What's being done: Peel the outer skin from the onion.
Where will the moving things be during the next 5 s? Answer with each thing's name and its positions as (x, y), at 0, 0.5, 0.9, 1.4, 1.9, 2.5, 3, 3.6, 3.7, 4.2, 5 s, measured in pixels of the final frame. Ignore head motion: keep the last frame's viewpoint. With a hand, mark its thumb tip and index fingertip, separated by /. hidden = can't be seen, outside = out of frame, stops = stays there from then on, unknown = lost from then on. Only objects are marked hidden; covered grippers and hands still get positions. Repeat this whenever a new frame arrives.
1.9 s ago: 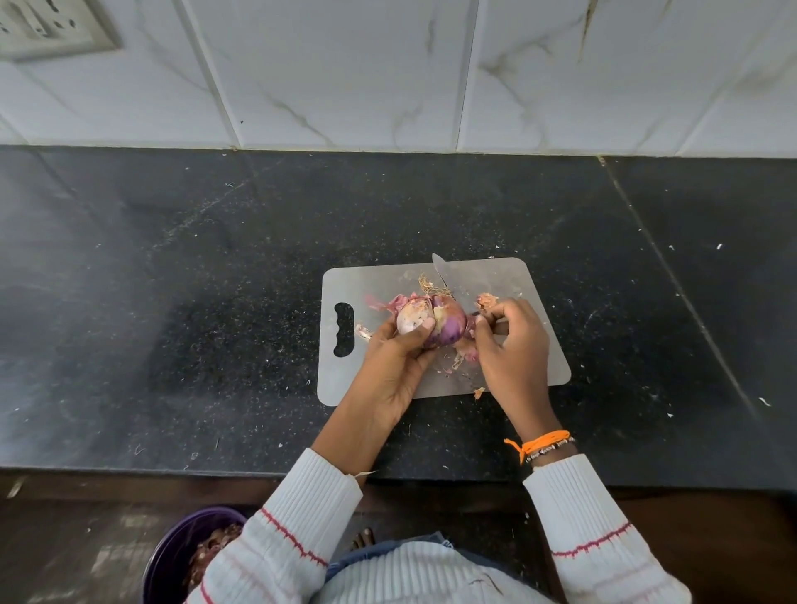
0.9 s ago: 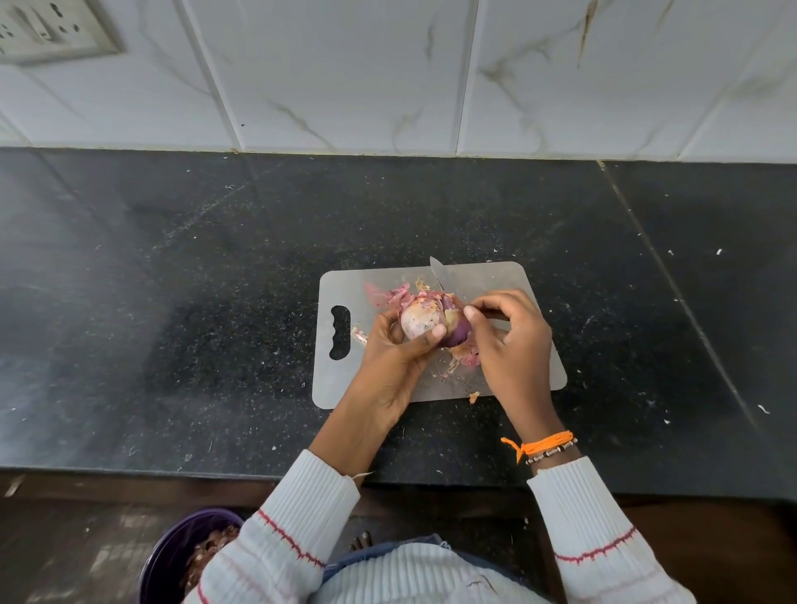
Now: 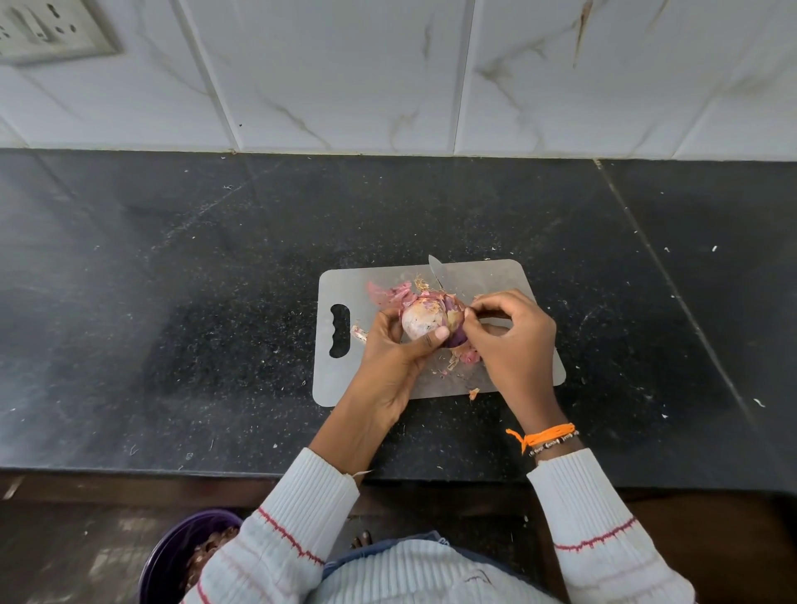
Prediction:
red onion: (432, 319) (424, 317) (424, 315) (434, 324) (433, 321) (441, 317) (437, 321) (435, 321) (432, 320) (416, 327) (418, 328)
left hand: (446, 332)/(422, 300) (425, 322)/(410, 303) (417, 313)/(425, 296) (429, 321)/(436, 307) (428, 318)/(436, 304) (419, 312)/(435, 302) (422, 317)/(436, 308) (414, 314)/(435, 306) (411, 313)/(431, 308) (430, 326)/(437, 315) (423, 325)/(423, 317)
right hand: (468, 312)/(470, 307) (463, 300)/(466, 294) (470, 303)/(468, 297) (475, 305)/(474, 303) (459, 301)/(466, 306) (497, 310)/(499, 310) (470, 300)/(464, 315) (497, 304)/(489, 316) (492, 303)/(487, 314) (450, 310)/(449, 299) (459, 325)/(461, 322)

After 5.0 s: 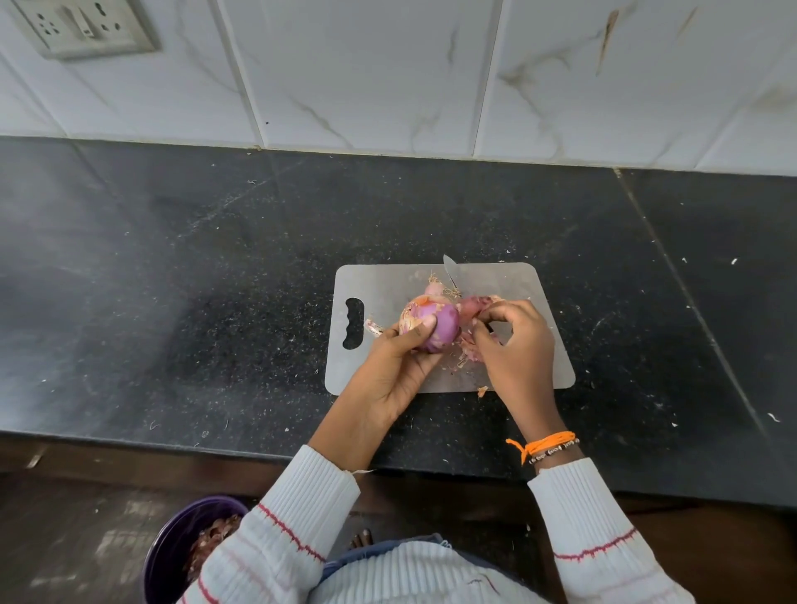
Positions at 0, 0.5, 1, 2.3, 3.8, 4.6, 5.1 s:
left hand: (437, 319)/(436, 313) (439, 323)/(448, 320) (445, 325)/(440, 319) (418, 296)/(438, 315) (458, 328)/(421, 318) (442, 321)/(430, 321) (446, 336)/(426, 305)
right hand: (471, 322)/(474, 319) (460, 309)/(462, 307) (483, 309)/(472, 308) (482, 314)/(486, 324) (467, 315)/(468, 318) (476, 318)/(481, 317) (489, 316)/(480, 308)

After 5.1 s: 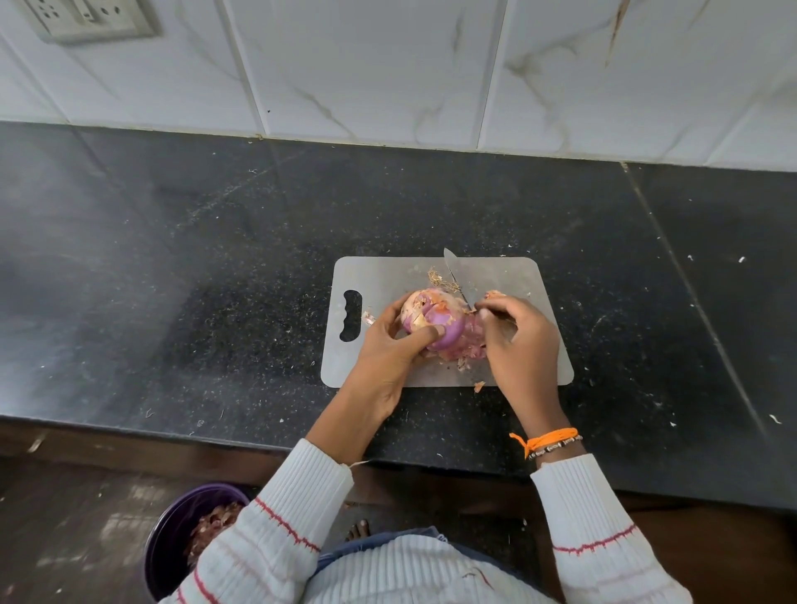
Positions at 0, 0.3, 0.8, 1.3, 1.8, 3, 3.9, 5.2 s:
left hand: (442, 330)/(424, 299) (449, 336)/(426, 295) (445, 336)/(423, 299) (441, 335)/(419, 301) (448, 336)/(424, 300) (444, 317)/(429, 311) (422, 295)/(431, 308) (450, 341)/(420, 302)
right hand: (487, 311)/(478, 303) (452, 316)/(452, 298) (477, 295)/(474, 304) (482, 315)/(478, 306) (457, 313)/(454, 311) (461, 306)/(457, 297) (441, 326)/(444, 305) (447, 311)/(449, 305)

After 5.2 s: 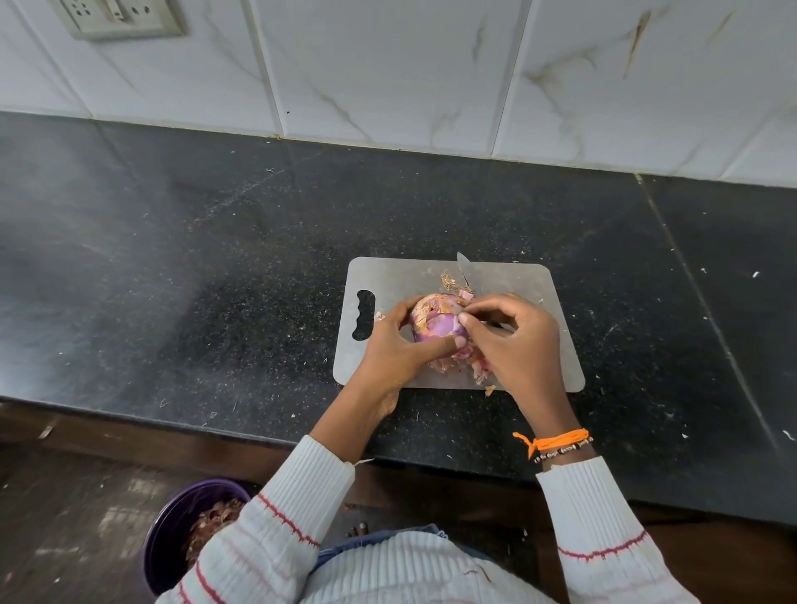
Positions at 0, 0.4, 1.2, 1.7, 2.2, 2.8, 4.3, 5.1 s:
left hand: (465, 342)/(434, 304) (469, 343)/(434, 294) (463, 351)/(432, 285) (460, 351)/(435, 284) (467, 350)/(434, 296) (469, 345)/(433, 293) (466, 359)/(449, 290) (469, 360)/(451, 293)
right hand: (462, 313)/(464, 307) (466, 315)/(469, 305) (471, 308)/(471, 307) (462, 319)/(466, 314) (487, 312)/(484, 307) (483, 318)/(483, 309) (468, 320)/(472, 313) (479, 317)/(477, 313)

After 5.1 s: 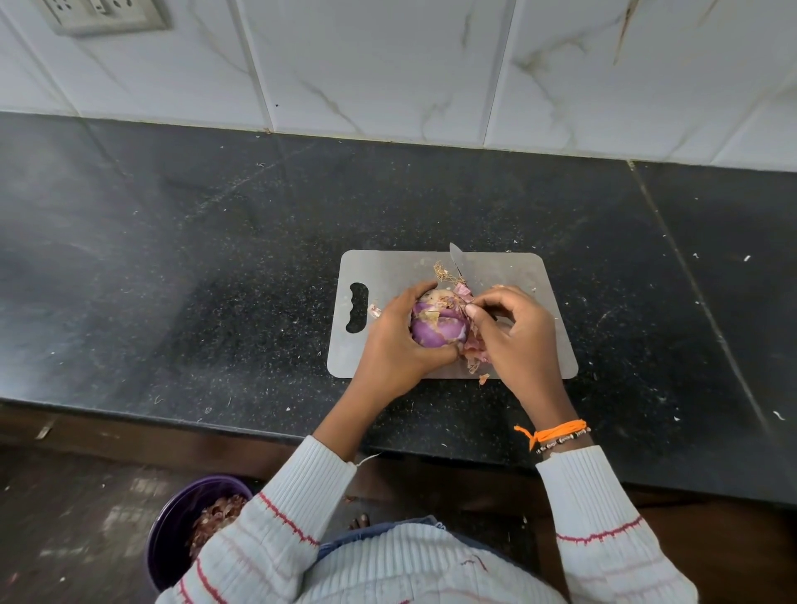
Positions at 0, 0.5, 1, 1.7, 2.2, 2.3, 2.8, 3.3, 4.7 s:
left hand: (462, 349)/(442, 283) (461, 349)/(443, 289) (464, 340)/(445, 292) (458, 332)/(447, 277) (459, 333)/(442, 287) (453, 330)/(434, 286) (455, 343)/(439, 284) stops
right hand: (471, 306)/(468, 303) (477, 294)/(480, 292) (469, 299)/(471, 298) (496, 309)/(497, 304) (511, 308)/(511, 302) (516, 306)/(515, 303) (474, 294)/(470, 286) stops

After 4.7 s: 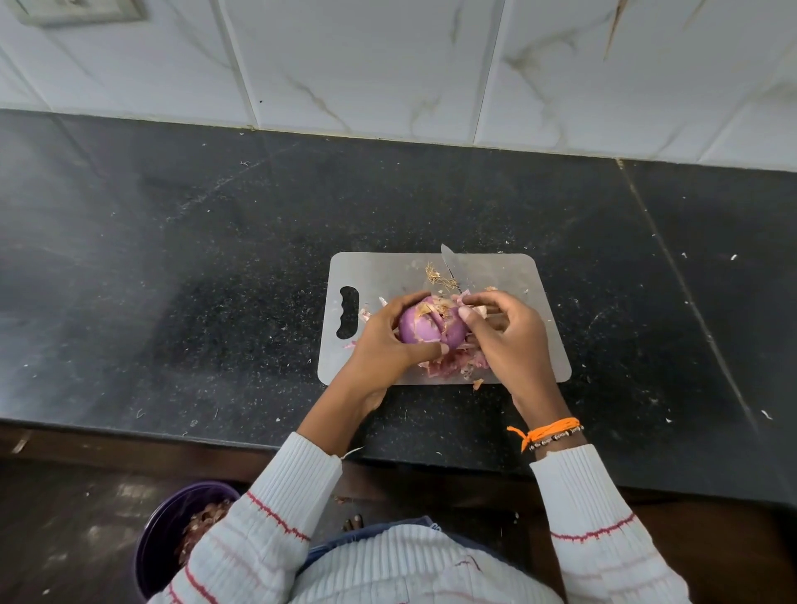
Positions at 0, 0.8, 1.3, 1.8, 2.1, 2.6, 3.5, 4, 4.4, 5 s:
red onion: (432, 323) (417, 318) (420, 318) (422, 322) (422, 323) (428, 323) (423, 315) (428, 321) (427, 325) (429, 327)
left hand: (448, 351)/(433, 296) (443, 339)/(416, 297) (448, 346)/(418, 299) (446, 350)/(422, 302) (447, 350)/(424, 304) (454, 356)/(431, 302) (447, 346)/(418, 296) (450, 353)/(427, 299) (449, 358)/(439, 298) (449, 361)/(441, 301)
right hand: (464, 303)/(464, 295) (493, 311)/(486, 300) (449, 312)/(448, 304) (452, 310)/(451, 306) (450, 310)/(450, 304) (474, 314)/(474, 311) (448, 315)/(450, 301) (457, 316)/(454, 309) (455, 318)/(454, 313) (469, 313)/(464, 307)

